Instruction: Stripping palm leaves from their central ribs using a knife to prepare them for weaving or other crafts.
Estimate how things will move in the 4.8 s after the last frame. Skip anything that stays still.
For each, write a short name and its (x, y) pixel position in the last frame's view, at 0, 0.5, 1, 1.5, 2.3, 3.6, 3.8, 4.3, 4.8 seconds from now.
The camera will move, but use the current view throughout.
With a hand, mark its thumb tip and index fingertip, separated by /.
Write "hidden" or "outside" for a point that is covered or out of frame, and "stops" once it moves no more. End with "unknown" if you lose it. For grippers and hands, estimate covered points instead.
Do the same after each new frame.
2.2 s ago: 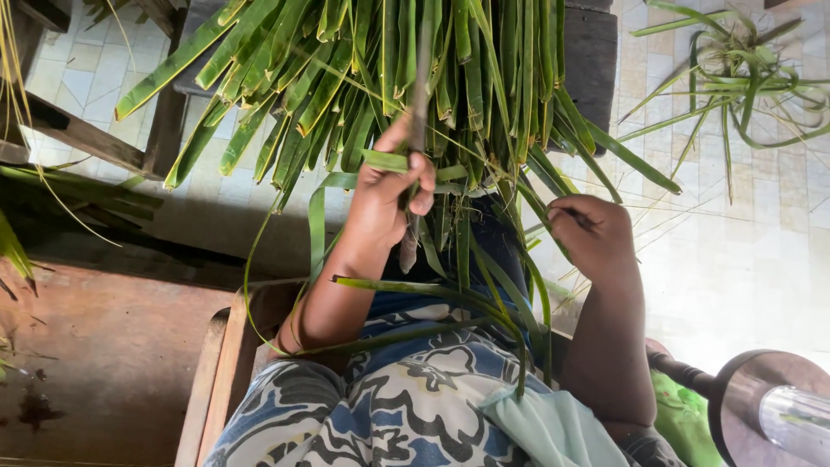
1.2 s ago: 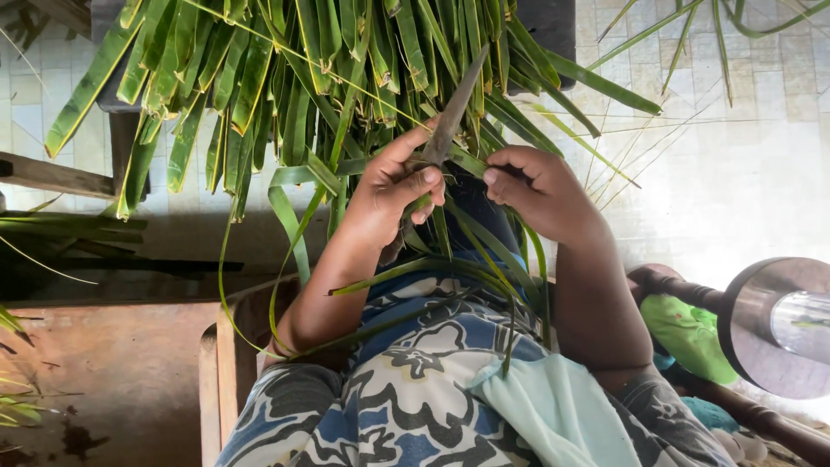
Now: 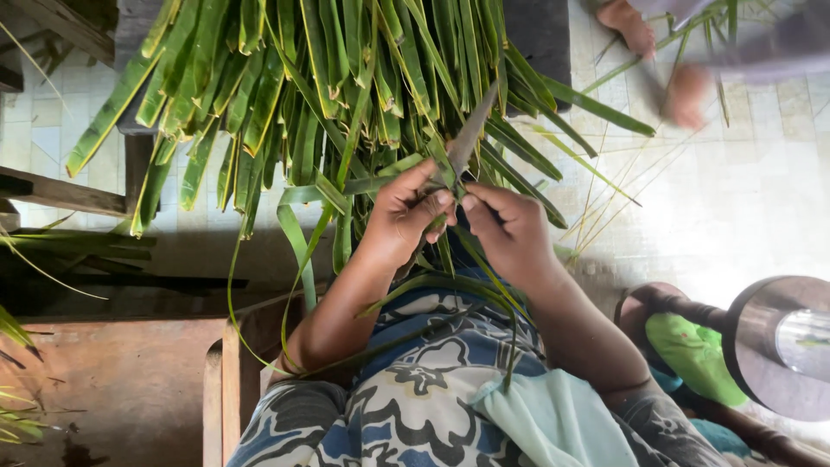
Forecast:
knife with pointed steel blade: (458, 158) (467, 164) (436, 155) (470, 190) (450, 174) (408, 158) (429, 170) (421, 164) (430, 175)
palm leaflet with thin yellow rib: (434, 145) (437, 138) (425, 138) (428, 138) (420, 136) (390, 143) (410, 144) stops
left hand: (446, 197)/(447, 154) (451, 200)/(456, 157) (430, 189)/(431, 141) (460, 217)/(462, 161) (449, 201)/(448, 152) (410, 178)/(410, 138) (427, 198)/(428, 153) (418, 189)/(417, 144) (426, 197)/(429, 156)
right hand: (465, 199)/(462, 190) (476, 191)/(468, 180) (470, 194)/(464, 180) (480, 190)/(475, 176) (471, 191)/(470, 177) (463, 198)/(457, 187) (467, 197)/(460, 188) (468, 203)/(460, 193) (469, 200)/(462, 185)

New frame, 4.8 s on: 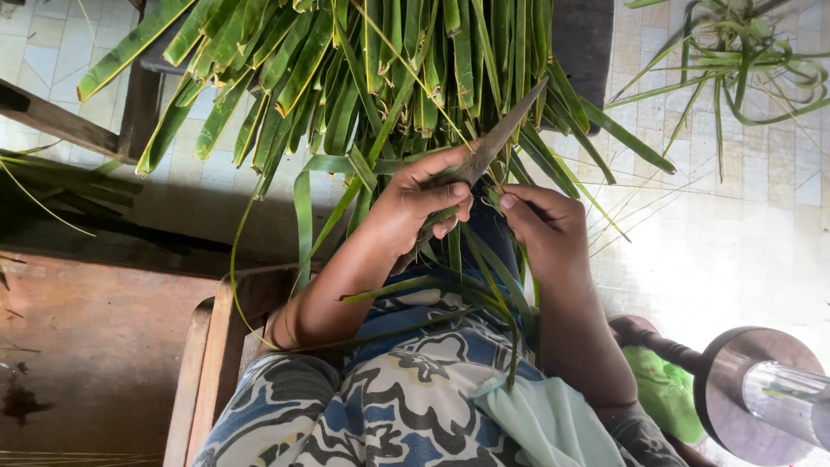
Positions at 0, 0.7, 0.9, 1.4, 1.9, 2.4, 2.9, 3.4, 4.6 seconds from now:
knife with pointed steel blade: (472, 169) (436, 142) (470, 169) (420, 140) (463, 164) (486, 185) (480, 184) (497, 206) (481, 170)
palm leaflet with thin yellow rib: (454, 130) (460, 117) (448, 121) (440, 127) (486, 149) (461, 145) (457, 144) (470, 157) (448, 131)
left hand: (465, 189)/(474, 150) (435, 162)/(437, 122) (468, 192)/(472, 137) (419, 151)/(417, 105) (453, 182)/(465, 142) (477, 205)/(489, 165) (473, 201)/(488, 156) (491, 222)/(505, 169) (476, 188)/(481, 145)

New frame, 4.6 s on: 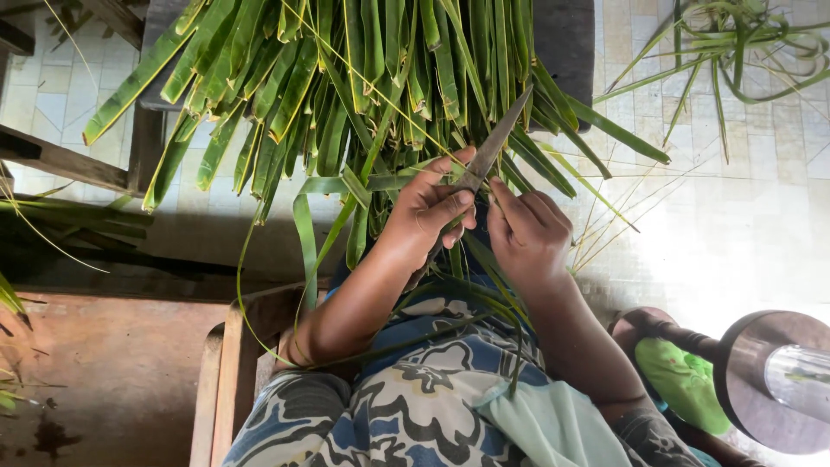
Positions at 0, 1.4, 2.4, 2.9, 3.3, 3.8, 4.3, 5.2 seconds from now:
knife with pointed steel blade: (472, 178) (454, 168) (506, 199) (482, 189) (491, 213) (486, 214) (490, 201) (483, 194)
palm leaflet with thin yellow rib: (436, 143) (444, 144) (551, 161) (557, 158) (577, 168) (595, 165) (548, 173) (515, 180)
left hand: (469, 196)/(470, 153) (453, 184)/(455, 149) (502, 217)/(502, 175) (480, 210)/(480, 157) (485, 232)/(489, 170) (485, 230)/(486, 175) (486, 217)/(479, 153) (482, 209)/(486, 171)
right hand: (498, 194)/(494, 178) (505, 187)/(497, 175) (543, 172)/(547, 165) (562, 173)/(559, 165) (569, 174)/(571, 170) (583, 171)/(590, 168) (536, 184)/(544, 182) (514, 191)/(526, 195)

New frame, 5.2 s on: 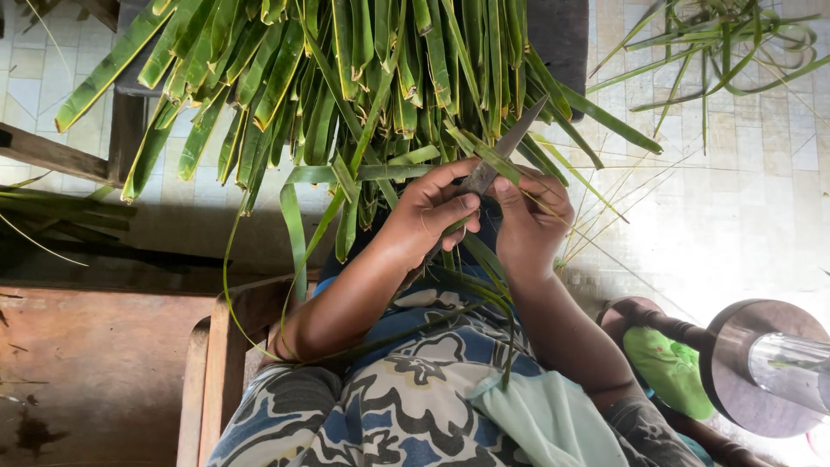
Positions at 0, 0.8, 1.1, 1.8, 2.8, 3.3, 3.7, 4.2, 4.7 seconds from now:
knife with pointed steel blade: (476, 184) (458, 185) (437, 173) (450, 143) (454, 62) (423, 56) (418, 52) (429, 72) (445, 79)
palm leaflet with thin yellow rib: (508, 170) (476, 176) (464, 177) (463, 127) (473, 61) (441, 83) (439, 87) (459, 76) (454, 77)
left hand: (475, 200)/(479, 160) (453, 205)/(457, 165) (431, 196)/(438, 156) (444, 162)/(447, 123) (446, 87)/(459, 60) (422, 80)/(436, 66) (411, 75)/(414, 37) (421, 96)/(403, 39) (436, 104)/(450, 55)
right hand: (507, 182)/(519, 186) (473, 199)/(482, 170) (477, 210)/(488, 164) (458, 142)/(451, 161) (470, 90)/(451, 87) (461, 110)/(445, 102) (458, 109)/(447, 99) (476, 90)/(467, 79) (470, 94)/(463, 78)

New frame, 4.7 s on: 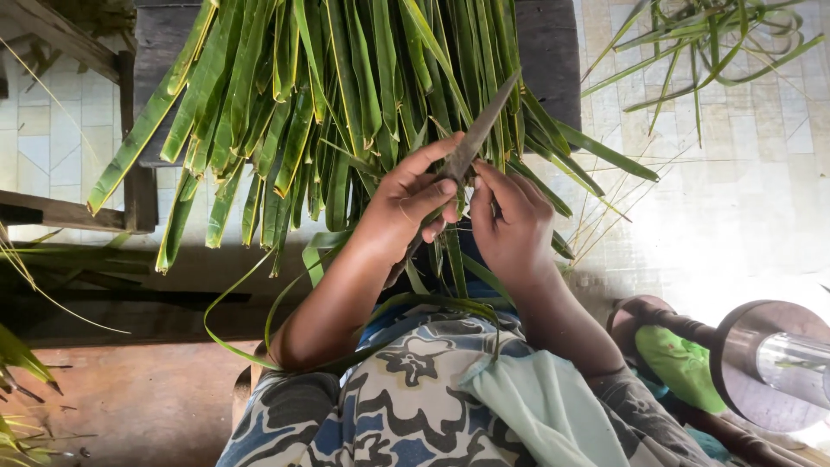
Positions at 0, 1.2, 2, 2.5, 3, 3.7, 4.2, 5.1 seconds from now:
knife with pointed steel blade: (458, 162) (455, 169) (386, 135) (446, 170) (425, 156) (450, 167) (431, 157) (463, 191)
left hand: (452, 187)/(461, 139) (447, 190)/(442, 123) (387, 148)/(384, 103) (443, 191)/(444, 130) (422, 180)/(425, 127) (441, 188)/(448, 147) (430, 175)/(431, 136) (458, 209)/(468, 164)
right hand: (483, 178)/(476, 165) (485, 174)/(477, 158) (480, 187)/(475, 177) (483, 185)/(477, 175) (484, 188)/(475, 177) (476, 188)/(466, 183) stops

